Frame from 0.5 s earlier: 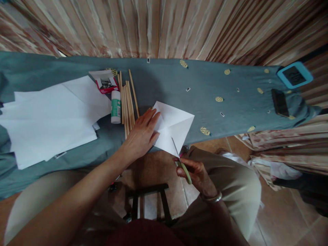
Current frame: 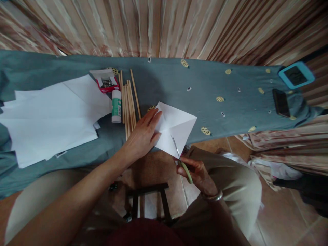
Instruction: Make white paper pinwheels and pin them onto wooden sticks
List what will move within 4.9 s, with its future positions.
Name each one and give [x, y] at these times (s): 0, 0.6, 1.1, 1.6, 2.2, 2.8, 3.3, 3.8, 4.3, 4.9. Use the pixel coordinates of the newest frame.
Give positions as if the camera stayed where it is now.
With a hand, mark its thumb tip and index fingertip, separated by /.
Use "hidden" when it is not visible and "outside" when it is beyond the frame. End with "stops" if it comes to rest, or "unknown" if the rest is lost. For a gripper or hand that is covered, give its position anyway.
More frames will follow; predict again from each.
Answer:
green-handled scissors: [181, 161] [181, 161] [181, 161] [181, 161] [182, 162] [181, 162] [181, 162] [182, 162] [182, 162] [228, 184]
left hand: [158, 133]/[163, 114] [157, 131]/[162, 110] [155, 128]/[159, 107] [152, 127]/[157, 107] [154, 130]/[161, 112] [154, 130]/[161, 112] [154, 130]/[162, 113] [154, 130]/[162, 112] [154, 131]/[162, 112] [156, 130]/[161, 109]
right hand: [175, 171]/[176, 171] [175, 172]/[178, 173] [175, 171]/[177, 173] [176, 172]/[178, 173] [176, 171]/[177, 169] [174, 171]/[181, 174] [174, 171]/[182, 174] [174, 171]/[181, 173] [174, 171]/[182, 174] [222, 191]/[206, 174]

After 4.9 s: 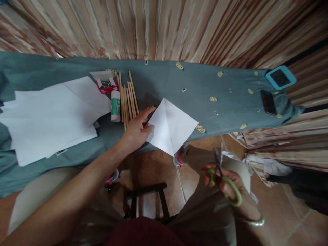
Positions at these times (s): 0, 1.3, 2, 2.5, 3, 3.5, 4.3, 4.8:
creased white paper square: [170, 126] [152, 102] [145, 94] [146, 97] stops
green-handled scissors: [221, 175] [189, 116] [179, 135] [179, 137] [178, 139] [177, 139] [176, 137] [176, 135]
left hand: [154, 128]/[158, 109] [143, 111]/[140, 109] [136, 105]/[131, 99] [138, 107]/[134, 101] [137, 108]/[134, 104] [137, 108]/[134, 103] [136, 107]/[133, 103] [140, 108]/[135, 104]
right hand: [215, 181]/[201, 168] [179, 122]/[177, 118] [176, 147]/[169, 140] [176, 148]/[167, 141] [177, 151]/[168, 144] stops

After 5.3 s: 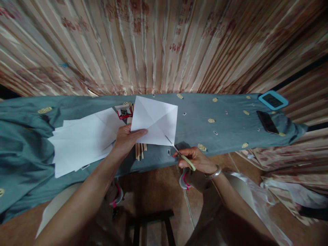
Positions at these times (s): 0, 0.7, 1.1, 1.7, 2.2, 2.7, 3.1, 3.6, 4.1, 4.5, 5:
creased white paper square: [154, 122] [154, 122] [157, 124] [159, 128] [159, 127] [158, 127] [160, 128] stops
left hand: [149, 131]/[145, 127] [149, 130]/[145, 126] [152, 134]/[148, 130] [154, 137]/[150, 134] stops

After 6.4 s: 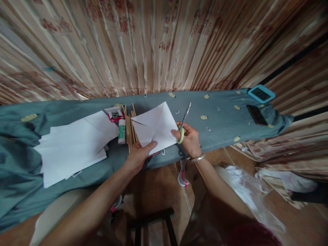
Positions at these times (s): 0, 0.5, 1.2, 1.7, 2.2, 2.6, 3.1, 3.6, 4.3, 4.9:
creased white paper square: [156, 128] [155, 130] [134, 116] [141, 121] stops
green-handled scissors: [182, 125] [183, 129] [174, 148] [173, 150] [172, 151] [173, 151] [172, 153] [172, 152] stops
left hand: [159, 142]/[156, 137] [152, 138]/[149, 136] [131, 125]/[128, 122] [138, 129]/[135, 127] [139, 130]/[136, 128] stops
right hand: [170, 132]/[175, 126] [171, 136]/[174, 129] [172, 159]/[166, 153] [172, 160]/[165, 156] [171, 161]/[165, 157] [170, 162]/[164, 157] [170, 166]/[164, 159] stops

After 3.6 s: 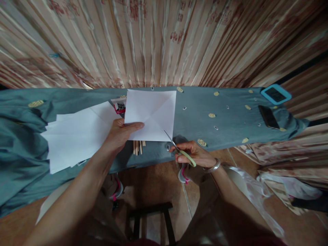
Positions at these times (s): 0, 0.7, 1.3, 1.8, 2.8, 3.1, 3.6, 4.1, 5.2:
creased white paper square: [150, 116] [149, 115] [149, 115] [149, 115] [154, 119] [154, 119] [154, 119] [156, 121] [157, 122]
left hand: [145, 126]/[142, 122] [145, 125]/[141, 121] [145, 125]/[141, 122] [145, 125]/[141, 121] [149, 129]/[146, 127] [148, 129]/[145, 127] [148, 129]/[145, 126] [150, 131]/[146, 129] [151, 132]/[147, 130]

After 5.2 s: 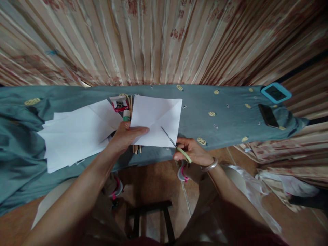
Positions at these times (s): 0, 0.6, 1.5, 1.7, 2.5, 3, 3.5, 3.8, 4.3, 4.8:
creased white paper square: [156, 121] [157, 123] [154, 119] [146, 113] [173, 117] [156, 117] [141, 114] [134, 112] [141, 116] [141, 117]
green-handled scissors: [176, 146] [176, 146] [176, 148] [185, 145] [206, 115] [189, 116] [177, 124] [174, 142] [175, 147] [174, 147]
left hand: [150, 131]/[146, 128] [151, 132]/[148, 128] [149, 129]/[145, 127] [142, 124]/[139, 121] [151, 124]/[156, 122] [153, 127]/[151, 125] [141, 121]/[136, 117] [133, 119]/[128, 112] [140, 123]/[135, 116] [141, 123]/[136, 117]
right hand: [172, 159]/[171, 151] [172, 159]/[171, 152] [174, 162]/[169, 154] [185, 157]/[178, 150] [192, 117]/[194, 116] [175, 119]/[177, 116] [175, 129]/[167, 128] [177, 152]/[165, 148] [174, 158]/[164, 153] [172, 158]/[163, 153]

